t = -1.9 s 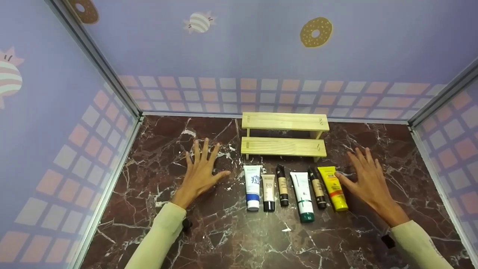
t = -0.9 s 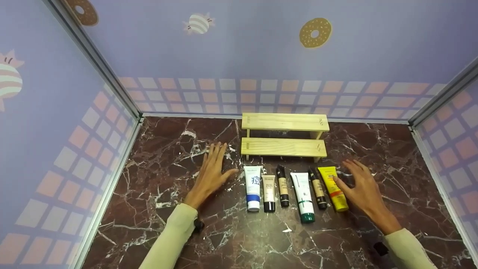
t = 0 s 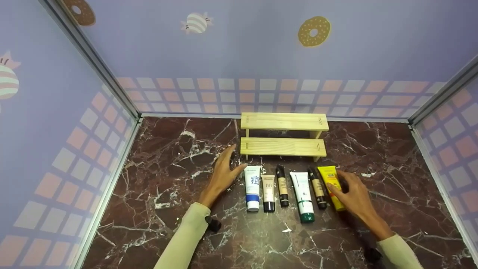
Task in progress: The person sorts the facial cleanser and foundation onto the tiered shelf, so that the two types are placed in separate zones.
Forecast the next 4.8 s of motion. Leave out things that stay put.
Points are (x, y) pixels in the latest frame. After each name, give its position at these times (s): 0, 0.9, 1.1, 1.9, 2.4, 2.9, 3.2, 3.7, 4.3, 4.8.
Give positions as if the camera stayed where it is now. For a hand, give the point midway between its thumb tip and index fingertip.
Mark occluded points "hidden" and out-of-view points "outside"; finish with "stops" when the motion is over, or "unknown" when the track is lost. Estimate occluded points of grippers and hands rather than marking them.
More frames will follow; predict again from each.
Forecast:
yellow cleanser tube: (332, 186) (332, 186) (333, 185) (332, 185) (335, 182) (336, 176) (335, 172) (335, 166) (337, 160) (335, 154)
right hand: (330, 174) (328, 177) (328, 177) (329, 179) (333, 176) (333, 170) (332, 166) (332, 160) (334, 157) (332, 150)

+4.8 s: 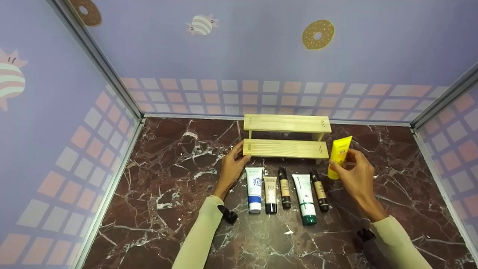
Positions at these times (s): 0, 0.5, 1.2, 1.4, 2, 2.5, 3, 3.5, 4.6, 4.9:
yellow cleanser tube: (338, 156) (328, 152) (317, 144) (316, 141) (312, 133) (308, 125) (300, 119) (292, 116) (273, 109) (267, 107)
right hand: (335, 153) (325, 148) (315, 141) (313, 139) (309, 130) (303, 122) (296, 117) (287, 113) (269, 106) (263, 106)

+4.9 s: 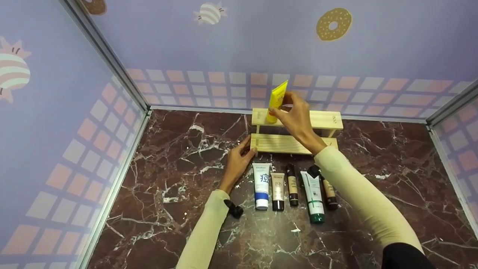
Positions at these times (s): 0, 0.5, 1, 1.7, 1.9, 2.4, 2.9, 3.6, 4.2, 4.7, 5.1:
right hand: (272, 100) (268, 98) (267, 100) (289, 107) (298, 109) (319, 113) (326, 124) (337, 142) (337, 156) (331, 166) (324, 177)

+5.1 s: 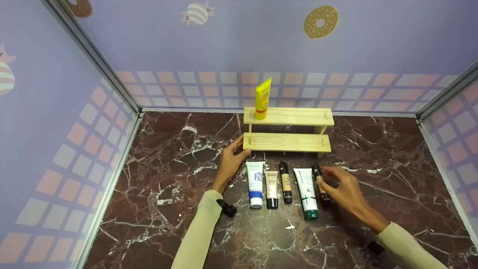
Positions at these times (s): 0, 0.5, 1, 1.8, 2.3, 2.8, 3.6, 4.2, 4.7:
white tube with green cap: (307, 193) (307, 193) (307, 193) (302, 192) (301, 192) (305, 185) (312, 168) (314, 157) (314, 148)
right hand: (317, 173) (313, 180) (307, 184) (300, 185) (299, 185) (304, 178) (311, 162) (312, 153) (312, 144)

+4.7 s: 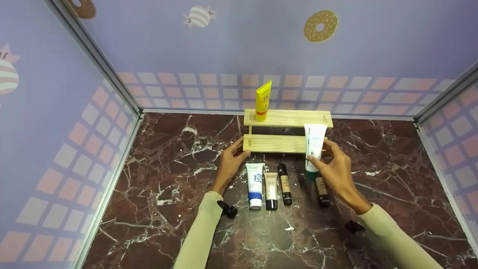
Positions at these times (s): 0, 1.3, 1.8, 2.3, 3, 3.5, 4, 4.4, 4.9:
white tube with green cap: (314, 150) (310, 131) (309, 123) (309, 118) (305, 109) (300, 104) (295, 102) stops
right hand: (312, 146) (306, 128) (306, 121) (306, 115) (301, 108) (296, 102) (292, 101) (292, 101) (295, 110)

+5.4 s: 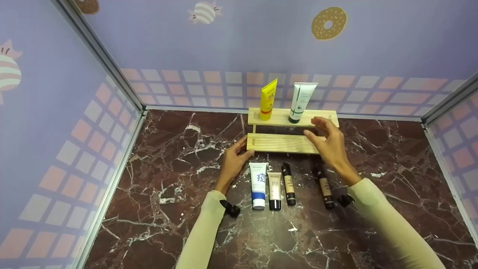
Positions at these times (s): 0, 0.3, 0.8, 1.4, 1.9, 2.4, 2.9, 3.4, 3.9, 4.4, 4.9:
right hand: (306, 123) (305, 131) (300, 143) (289, 158) (280, 168) (271, 176) (264, 178) (259, 177) (256, 175) (251, 175) (252, 176)

